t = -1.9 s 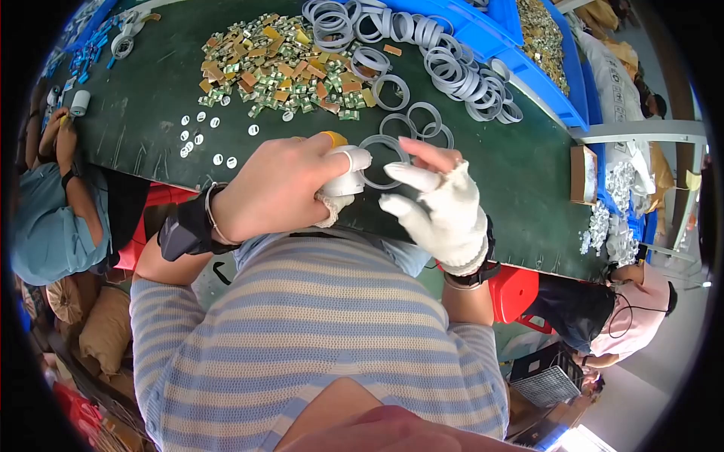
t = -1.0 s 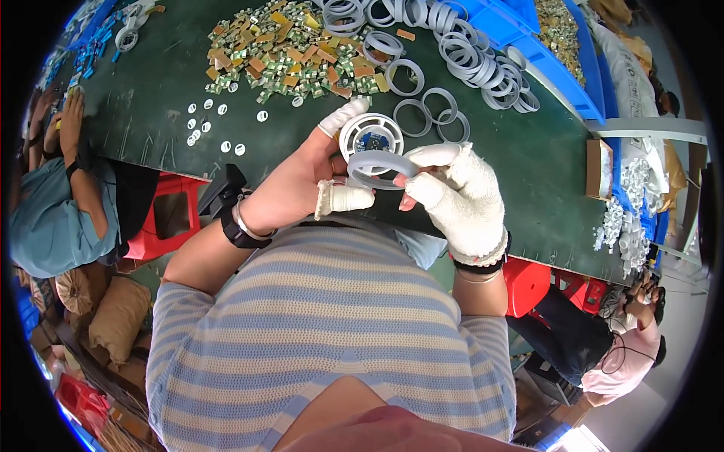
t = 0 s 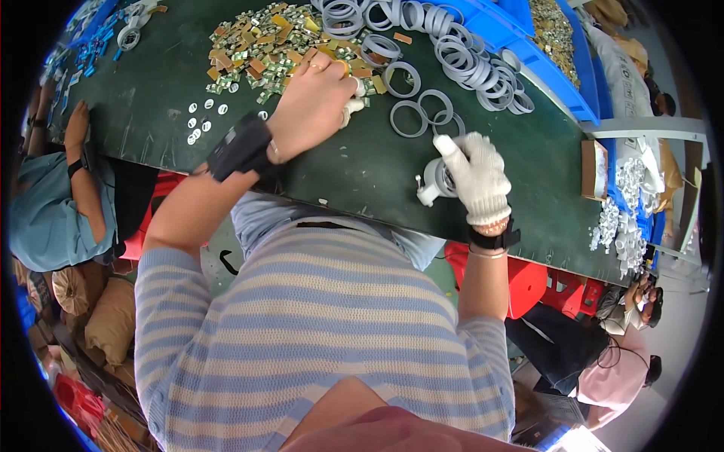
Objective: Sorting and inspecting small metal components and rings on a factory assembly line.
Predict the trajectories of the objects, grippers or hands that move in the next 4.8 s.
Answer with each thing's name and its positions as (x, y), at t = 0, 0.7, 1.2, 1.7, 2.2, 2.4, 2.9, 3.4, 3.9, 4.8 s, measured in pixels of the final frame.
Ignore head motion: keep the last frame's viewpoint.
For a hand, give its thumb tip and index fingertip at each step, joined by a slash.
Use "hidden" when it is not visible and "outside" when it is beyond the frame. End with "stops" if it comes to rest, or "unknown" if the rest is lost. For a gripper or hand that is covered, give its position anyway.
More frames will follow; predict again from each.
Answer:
white cylindrical housing: (442, 179) (406, 202) (401, 207) (412, 197) (410, 198) (401, 207) (286, 169) (208, 146) (142, 26) (142, 26)
small green circuit board: hidden (376, 151) (382, 189) (382, 188) (383, 196) (386, 194) hidden hidden hidden hidden
left hand: (348, 103)/(352, 91) (374, 157)/(382, 145) (375, 197)/(381, 179) (370, 197)/(376, 181) (371, 201)/(379, 191) (375, 200)/(383, 189) (357, 196)/(363, 185) (162, 111)/(171, 100) (298, 93)/(307, 56) (386, 78)/(401, 75)
right hand: (438, 146)/(453, 146) (421, 184)/(421, 178) (400, 196)/(405, 191) (401, 199)/(403, 193) (394, 202)/(401, 196) (395, 203)/(402, 196) (381, 201)/(388, 195) (389, 189)/(398, 167) (428, 150)/(439, 129) (408, 143)/(416, 135)

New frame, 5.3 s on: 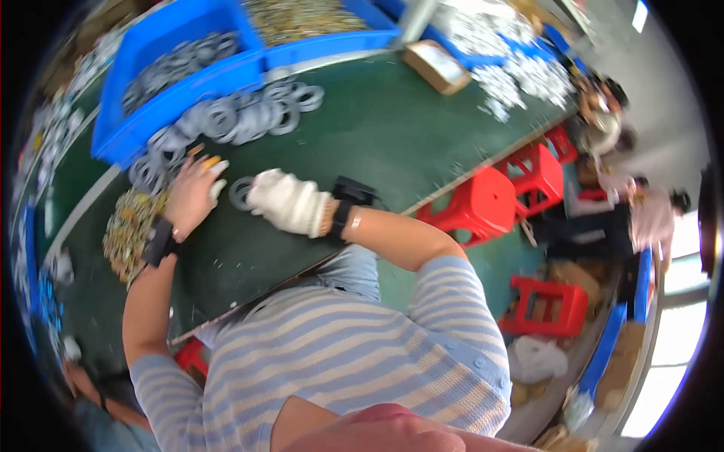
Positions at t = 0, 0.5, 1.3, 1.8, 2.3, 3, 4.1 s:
gray plastic ring: (244, 193) (285, 190) hidden hidden hidden hidden hidden
left hand: (219, 183)/(223, 163) (192, 219)/(189, 203) (200, 190)/(191, 183) (193, 200)/(189, 194) (159, 195)/(157, 187) (170, 184)/(159, 180) (157, 165)/(149, 162)
right hand: (260, 211)/(261, 205) (244, 103)/(245, 82) (226, 124)/(226, 116) (208, 158)/(204, 156) (192, 164)/(192, 161) (196, 163)/(191, 157) (190, 179)/(183, 166)

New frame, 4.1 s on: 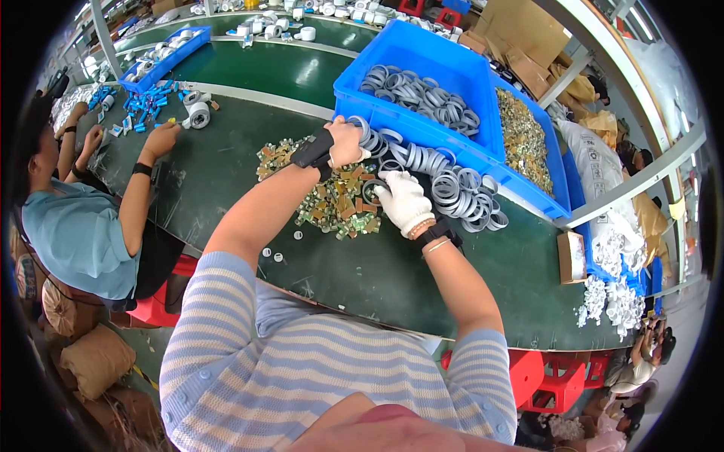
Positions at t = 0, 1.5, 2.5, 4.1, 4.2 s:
pile of small circuit boards: (328, 192) (324, 194) (316, 202) (306, 198) (306, 196)
left hand: (358, 150)/(352, 140) (358, 151)/(352, 144) (361, 132)/(370, 126) (276, 157)/(281, 142) (281, 154)/(286, 139)
right hand: (379, 190)/(383, 176) (346, 203)/(360, 172) (332, 174)/(342, 170) (381, 204)/(382, 184) (376, 213)/(384, 188)

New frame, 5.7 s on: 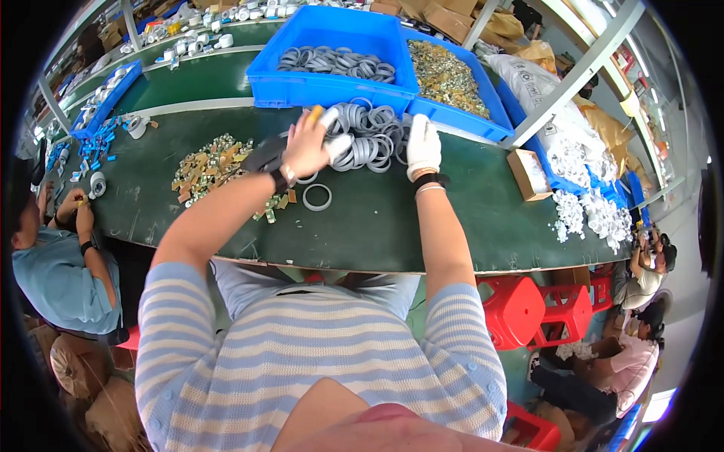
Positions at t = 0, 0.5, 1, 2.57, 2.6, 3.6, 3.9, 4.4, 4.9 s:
pile of gray rings: (368, 139) (337, 140) stops
blue bin of gray rings: (336, 60) (336, 60) (336, 60) (305, 51) (318, 50) (362, 29) stops
handful of gray rings: hidden hidden hidden hidden hidden (340, 84) (317, 82) (355, 41) (364, 107)
left hand: (346, 145)/(334, 112) (348, 154)/(353, 126) (277, 102)/(286, 90) (301, 48)/(303, 40) (295, 47)/(291, 43) (343, 74)/(329, 84) (322, 71)/(316, 82) (354, 36)/(345, 34) (364, 120)/(359, 93)
right hand: (420, 117)/(423, 120) (418, 126)/(416, 131) (512, 115)/(520, 115) (436, 98)/(436, 94) (423, 87)/(420, 78) (339, 99)/(357, 86) (320, 82)/(326, 79) (346, 53)/(364, 49) (354, 128)/(364, 120)

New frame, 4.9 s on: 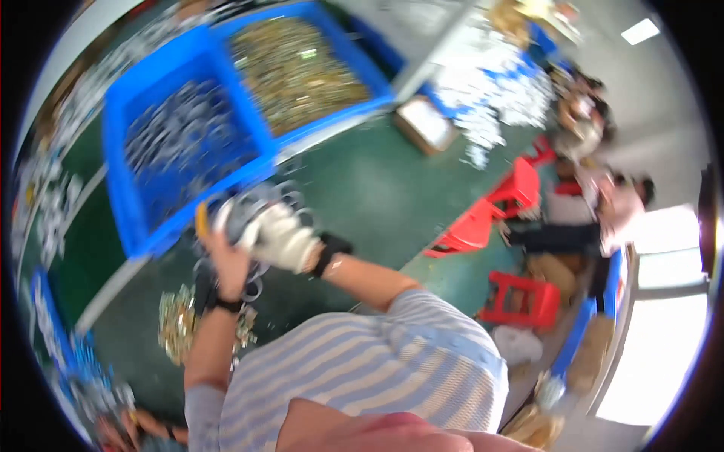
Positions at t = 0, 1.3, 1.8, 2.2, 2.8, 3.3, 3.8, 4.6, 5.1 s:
blue bin of gray rings: (183, 138) (183, 138) (183, 138) (183, 138) (183, 138) (183, 138) (183, 138) (157, 153) (157, 151)
handful of gray rings: hidden hidden (190, 178) (232, 128) (200, 162) (196, 144) (246, 224) hidden hidden
left hand: (252, 227)/(229, 204) (155, 157)/(144, 152) (173, 184)/(165, 176) (222, 115)/(216, 110) (196, 138)/(193, 137) (218, 138)/(191, 121) (256, 224)/(229, 201) (154, 185)/(148, 181) (171, 185)/(163, 180)
right hand: (251, 244)/(252, 225) (177, 139)/(191, 118) (228, 151)/(232, 143) (282, 126)/(290, 97) (200, 175)/(209, 141) (209, 184)/(212, 132) (255, 252)/(261, 199) (209, 188)/(208, 178) (189, 76)/(208, 61)

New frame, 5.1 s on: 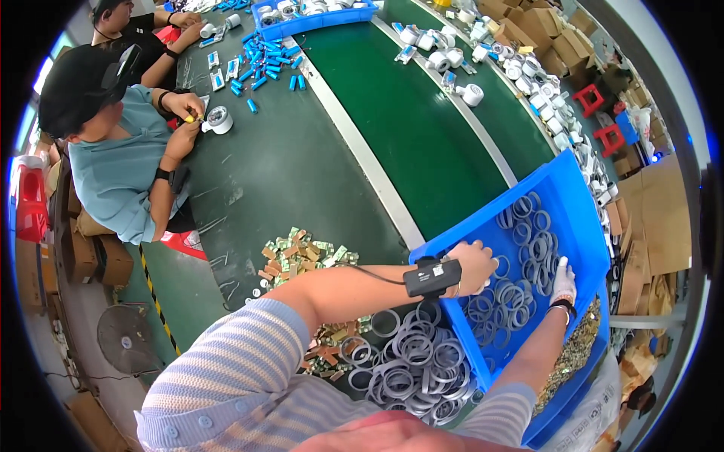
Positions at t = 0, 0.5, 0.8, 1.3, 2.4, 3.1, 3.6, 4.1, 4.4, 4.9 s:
blue bin of gray rings: (520, 266) (512, 265) (511, 264) (510, 265) (507, 274) (516, 281) (500, 289) (520, 279) (527, 282) (526, 286)
left hand: (483, 287)/(488, 271) (471, 284)/(484, 263) (471, 285)/(479, 268) (476, 284)/(482, 269) (478, 279)/(479, 270) (480, 271)/(475, 263) (480, 266)/(477, 252) (468, 256)/(467, 249) stops
right hand: (565, 259)/(572, 268) (522, 272)/(520, 266) (569, 227)/(573, 240) (497, 220)/(504, 209) (507, 286)/(511, 284) (511, 322)/(517, 314) (459, 432)/(461, 429) (464, 396)/(469, 394) (466, 397)/(467, 397) (470, 409)/(472, 408)

